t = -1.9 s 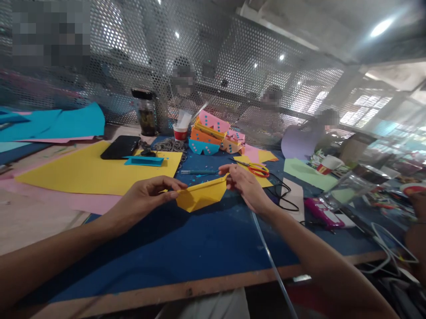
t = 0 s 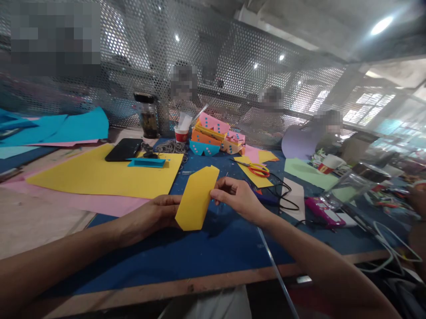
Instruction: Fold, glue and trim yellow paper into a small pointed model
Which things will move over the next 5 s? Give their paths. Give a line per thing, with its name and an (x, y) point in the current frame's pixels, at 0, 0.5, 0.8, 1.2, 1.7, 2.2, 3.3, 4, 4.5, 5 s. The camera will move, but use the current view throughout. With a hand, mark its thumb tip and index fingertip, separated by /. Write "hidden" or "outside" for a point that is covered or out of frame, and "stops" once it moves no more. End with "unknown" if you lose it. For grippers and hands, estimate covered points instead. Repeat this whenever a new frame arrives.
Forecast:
folded yellow paper model: (196, 198) (201, 197) (201, 204) (199, 192) (204, 192) (203, 191) (205, 187) (198, 187) (197, 184) (192, 176)
red and yellow scissors: (256, 169) (256, 169) (256, 169) (256, 169) (256, 169) (256, 169) (256, 169) (252, 167) (257, 160) (262, 153)
left hand: (191, 207)/(200, 208) (189, 208)/(195, 208) (186, 206)/(191, 204) (184, 194)/(184, 190) (189, 200)/(188, 201) (194, 209)/(192, 206) (207, 200)/(200, 200) (200, 199)/(191, 201) (198, 199)/(189, 198) (192, 190)/(185, 189)
right hand: (204, 196)/(214, 196) (209, 197)/(218, 194) (209, 197)/(213, 196) (208, 200)/(206, 192) (201, 197)/(208, 195) (201, 196)/(208, 196) (199, 195)/(207, 197) (249, 169)/(251, 163) unknown

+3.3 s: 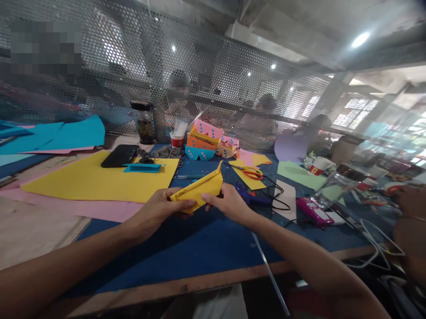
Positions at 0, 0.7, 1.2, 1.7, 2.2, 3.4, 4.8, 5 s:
folded yellow paper model: (199, 190) (193, 190) (192, 187) (186, 180) (170, 164) (176, 169) stops
red and yellow scissors: (249, 172) (246, 170) (250, 164) (255, 157) (225, 189) (216, 208) stops
left hand: (200, 202)/(194, 203) (194, 201)/(185, 204) (192, 201)/(184, 201) (187, 193)/(180, 193) (174, 176)/(169, 177) (178, 181)/(173, 183) stops
right hand: (193, 197)/(202, 199) (243, 172)/(245, 166) unknown

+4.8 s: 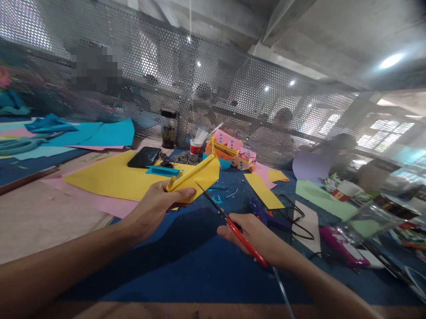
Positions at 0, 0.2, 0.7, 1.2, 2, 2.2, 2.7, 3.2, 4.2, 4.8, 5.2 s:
folded yellow paper model: (197, 178) (197, 178) (197, 178) (197, 178) (198, 178) (197, 178) (197, 179) (193, 176) (203, 184) (208, 196) (211, 201)
red and yellow scissors: (233, 228) (233, 228) (232, 227) (233, 228) (232, 228) (232, 228) (232, 227) (247, 222) (260, 187) stops
left hand: (198, 191)/(193, 191) (198, 192)/(193, 191) (199, 192)/(193, 192) (199, 192)/(193, 193) (200, 193)/(192, 193) (200, 192)/(193, 191) (200, 192)/(192, 193) (196, 187)/(192, 189) (203, 198)/(198, 198) (209, 213)/(200, 208) (211, 218)/(199, 215)
right hand: (212, 232)/(235, 238) (212, 232)/(235, 238) (213, 231)/(236, 239) (215, 229)/(236, 238) (215, 229)/(237, 238) (215, 229)/(237, 238) (212, 231)/(238, 238) (228, 237)/(255, 233) (257, 185)/(259, 182) (276, 200)/(271, 202) (273, 217)/(270, 213)

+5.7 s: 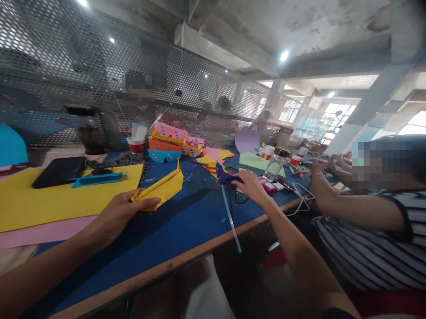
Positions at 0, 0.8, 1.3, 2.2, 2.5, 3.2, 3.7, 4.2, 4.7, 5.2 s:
folded yellow paper model: (162, 189) (160, 191) (164, 191) (160, 188) (159, 191) (158, 207) (152, 210) stops
dark blue hot glue gun: (226, 176) (234, 170) (237, 167) stops
left hand: (163, 201)/(155, 202) (164, 202)/(156, 203) (166, 202)/(158, 201) (158, 201)/(154, 198) (156, 204)/(152, 201) (155, 218)/(156, 202) (135, 213)/(140, 192) (130, 234)/(153, 230) (126, 231)/(150, 227) (132, 228)/(152, 229)

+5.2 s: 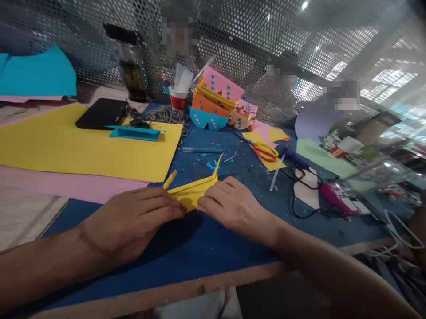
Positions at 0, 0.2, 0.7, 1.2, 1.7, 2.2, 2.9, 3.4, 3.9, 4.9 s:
left hand: (163, 210)/(185, 218) (162, 209)/(185, 216) (164, 212)/(186, 218) (175, 218)/(198, 213) (171, 217)/(194, 214) (172, 218)/(193, 216) (172, 218)/(193, 216) (171, 219)/(194, 214) (171, 219)/(193, 214) (169, 222)/(194, 213)
right hand: (200, 204)/(204, 207) (202, 204)/(205, 210) (200, 202)/(205, 208) (201, 201)/(204, 205) (199, 201)/(203, 205) (203, 197)/(204, 204) (205, 196)/(205, 203) (201, 197)/(202, 200) (202, 194)/(204, 201) (205, 194)/(206, 201)

